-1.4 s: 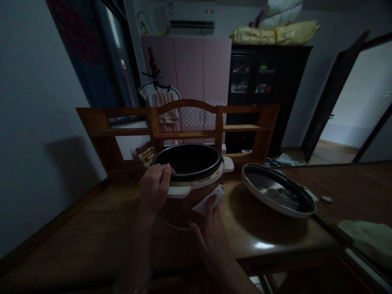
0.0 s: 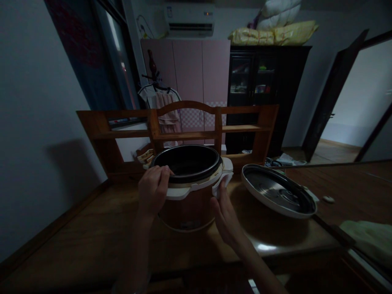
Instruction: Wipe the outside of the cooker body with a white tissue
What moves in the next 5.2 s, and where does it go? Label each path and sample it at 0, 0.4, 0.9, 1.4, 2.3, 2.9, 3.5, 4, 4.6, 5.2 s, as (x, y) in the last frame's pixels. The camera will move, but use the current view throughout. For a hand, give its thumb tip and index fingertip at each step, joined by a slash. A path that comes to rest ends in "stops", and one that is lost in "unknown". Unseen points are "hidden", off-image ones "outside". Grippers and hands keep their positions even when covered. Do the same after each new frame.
white tissue: (222, 183) (223, 193) (222, 207) (221, 205) (223, 182) (223, 182) (222, 202) (221, 209) (221, 203) (221, 178)
right hand: (212, 200)/(223, 179) (215, 207)/(225, 189) (214, 218)/(223, 202) (216, 215)/(222, 200) (213, 195)/(223, 178) (218, 194)/(223, 178) (221, 212)/(223, 198) (218, 217)/(221, 204) (218, 212)/(222, 199) (214, 191)/(223, 175)

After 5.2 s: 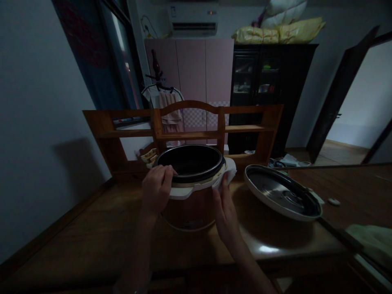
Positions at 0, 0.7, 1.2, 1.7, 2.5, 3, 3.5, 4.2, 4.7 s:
white tissue: (224, 178) (223, 186) (222, 205) (223, 208) (223, 192) (222, 185) (218, 193) (179, 208) (179, 232)
right hand: (217, 192)/(226, 175) (218, 199)/(225, 183) (215, 218)/(224, 201) (219, 216)/(225, 203) (220, 203)/(226, 186) (218, 199)/(225, 181) (208, 213)/(218, 191) (186, 227)/(174, 215) (191, 260)/(179, 246)

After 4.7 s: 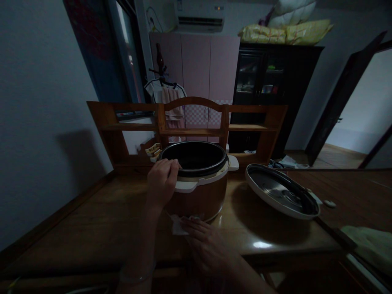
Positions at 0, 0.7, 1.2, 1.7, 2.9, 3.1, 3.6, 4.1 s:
white tissue: (181, 225) (217, 216) (228, 203) (226, 204) (216, 213) (217, 212) (222, 206) (206, 218)
right hand: (193, 251)/(181, 238) (227, 239)/(214, 227) (232, 211)/(227, 202) (224, 211)/(224, 205) (201, 220)/(219, 211) (203, 218)/(220, 208) (208, 211)/(223, 202) (187, 231)/(208, 215)

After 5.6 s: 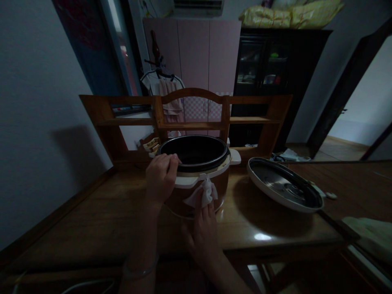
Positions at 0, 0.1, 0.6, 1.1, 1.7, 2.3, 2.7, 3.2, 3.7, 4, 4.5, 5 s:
white tissue: (203, 193) (198, 194) (183, 199) (187, 202) (199, 201) (185, 203) (190, 210) (196, 200) (194, 203) (190, 204) (188, 199) (197, 204)
right hand: (188, 221)/(199, 193) (188, 224)/(193, 196) (187, 217)/(179, 211) (196, 216)/(188, 216) (209, 215)/(199, 218) (194, 221)/(186, 218) (200, 228)/(193, 224) (197, 219)/(193, 214) (196, 226)/(192, 219) (192, 227)/(189, 221) (188, 220)/(181, 208) (196, 226)/(191, 218)

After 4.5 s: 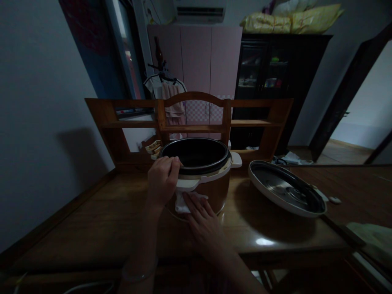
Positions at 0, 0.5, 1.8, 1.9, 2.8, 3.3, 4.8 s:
white tissue: (189, 202) (197, 207) (230, 186) (232, 182) (236, 176) (236, 182) (236, 172)
right hand: (188, 223)/(182, 211) (197, 229)/(192, 221) (215, 201)/(229, 182) (218, 194)/(231, 177) (224, 182)/(234, 169) (226, 187)/(232, 178) (233, 177)/(234, 168)

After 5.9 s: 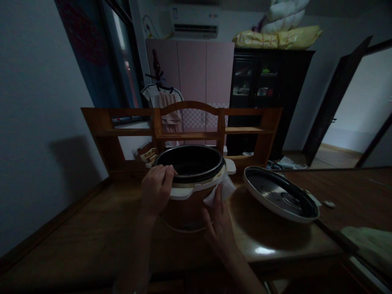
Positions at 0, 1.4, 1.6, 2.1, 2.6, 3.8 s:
white tissue: (220, 191) (217, 189) (215, 193) (207, 196) (198, 194) (185, 199)
right hand: (205, 210)/(220, 187) (206, 207)/(218, 185) (204, 212)/(216, 190) (194, 219)/(204, 195) (186, 224)/(193, 196) (181, 231)/(186, 198)

